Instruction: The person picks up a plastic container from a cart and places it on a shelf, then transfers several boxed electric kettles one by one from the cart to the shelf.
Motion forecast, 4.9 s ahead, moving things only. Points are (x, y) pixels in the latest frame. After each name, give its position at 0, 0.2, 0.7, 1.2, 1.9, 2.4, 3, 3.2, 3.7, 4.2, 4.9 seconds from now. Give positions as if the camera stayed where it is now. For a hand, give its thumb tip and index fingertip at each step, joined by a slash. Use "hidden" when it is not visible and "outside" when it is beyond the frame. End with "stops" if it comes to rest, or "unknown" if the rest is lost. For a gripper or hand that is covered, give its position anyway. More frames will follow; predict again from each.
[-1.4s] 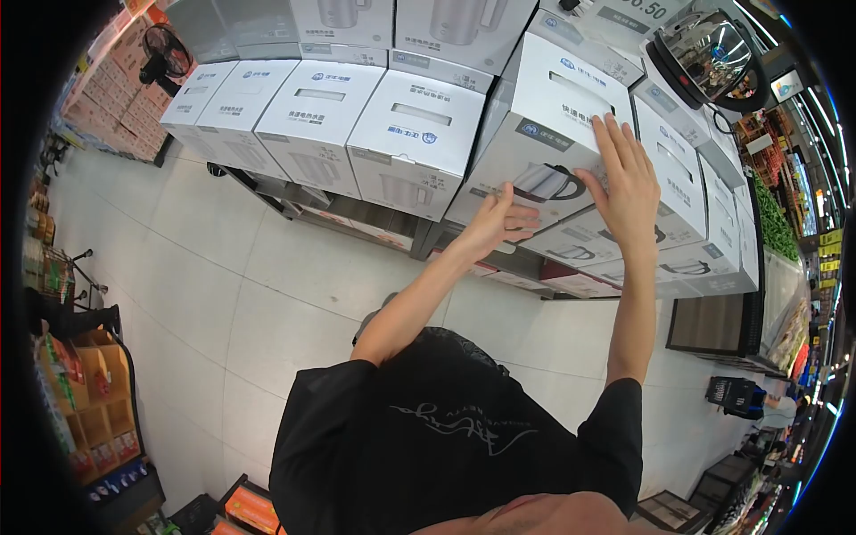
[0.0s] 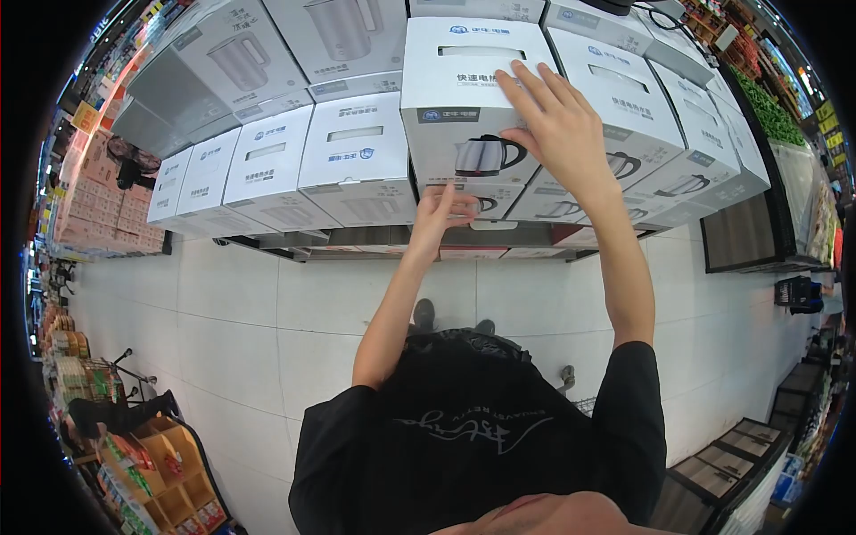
wire shopping cart with yellow handle: (582, 399) (582, 399) (582, 399) (582, 399) (582, 399) (534, 495) (501, 521) (497, 521) (480, 514) (450, 490) (414, 484)
left hand: (447, 183)/(453, 189) (438, 193)/(430, 188) (442, 200)/(419, 186) (447, 206)/(413, 181) (472, 280)/(475, 256) (459, 384)/(466, 372) (420, 369)/(419, 358) (376, 342)/(371, 333) (305, 323)/(299, 319) (303, 338)/(302, 329) (296, 348)/(297, 340)

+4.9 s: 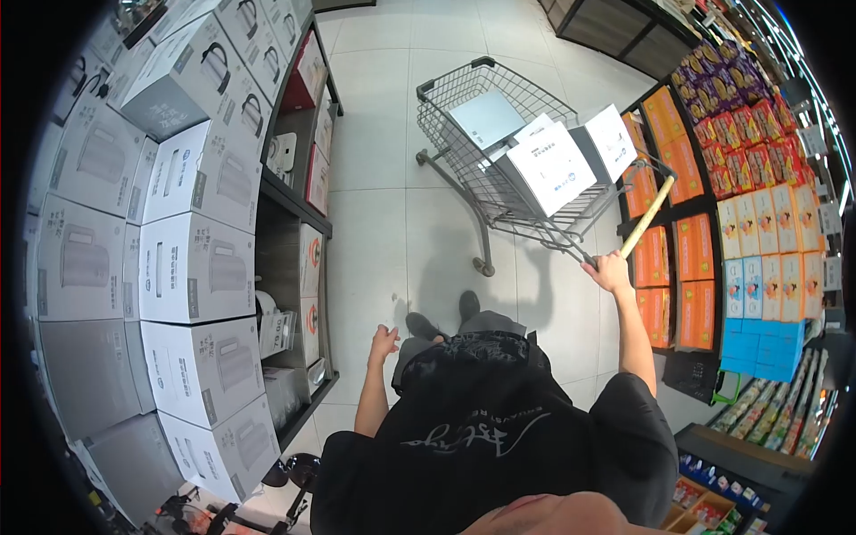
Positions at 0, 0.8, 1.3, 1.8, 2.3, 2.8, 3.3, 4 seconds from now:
wire shopping cart with yellow handle: (524, 167) (525, 201) stops
white box with pale kettle picture: (603, 144) (603, 144) (587, 177) (585, 180) (590, 171) (588, 127) (460, 137) (216, 89)
left hand: (396, 327)/(389, 330) (407, 321)/(399, 323) (403, 302)/(396, 308) (401, 318)/(393, 323) (398, 302)/(391, 306) (428, 245)/(421, 247) (445, 225)/(438, 203) (264, 195)/(257, 188)
right hand: (583, 266)/(597, 268) (607, 311)/(619, 312) (626, 178)/(637, 181) (630, 162)/(625, 167) (634, 152)/(630, 156) (649, 103)/(643, 106) (530, 58)/(525, 73) (75, 129)/(101, 99)

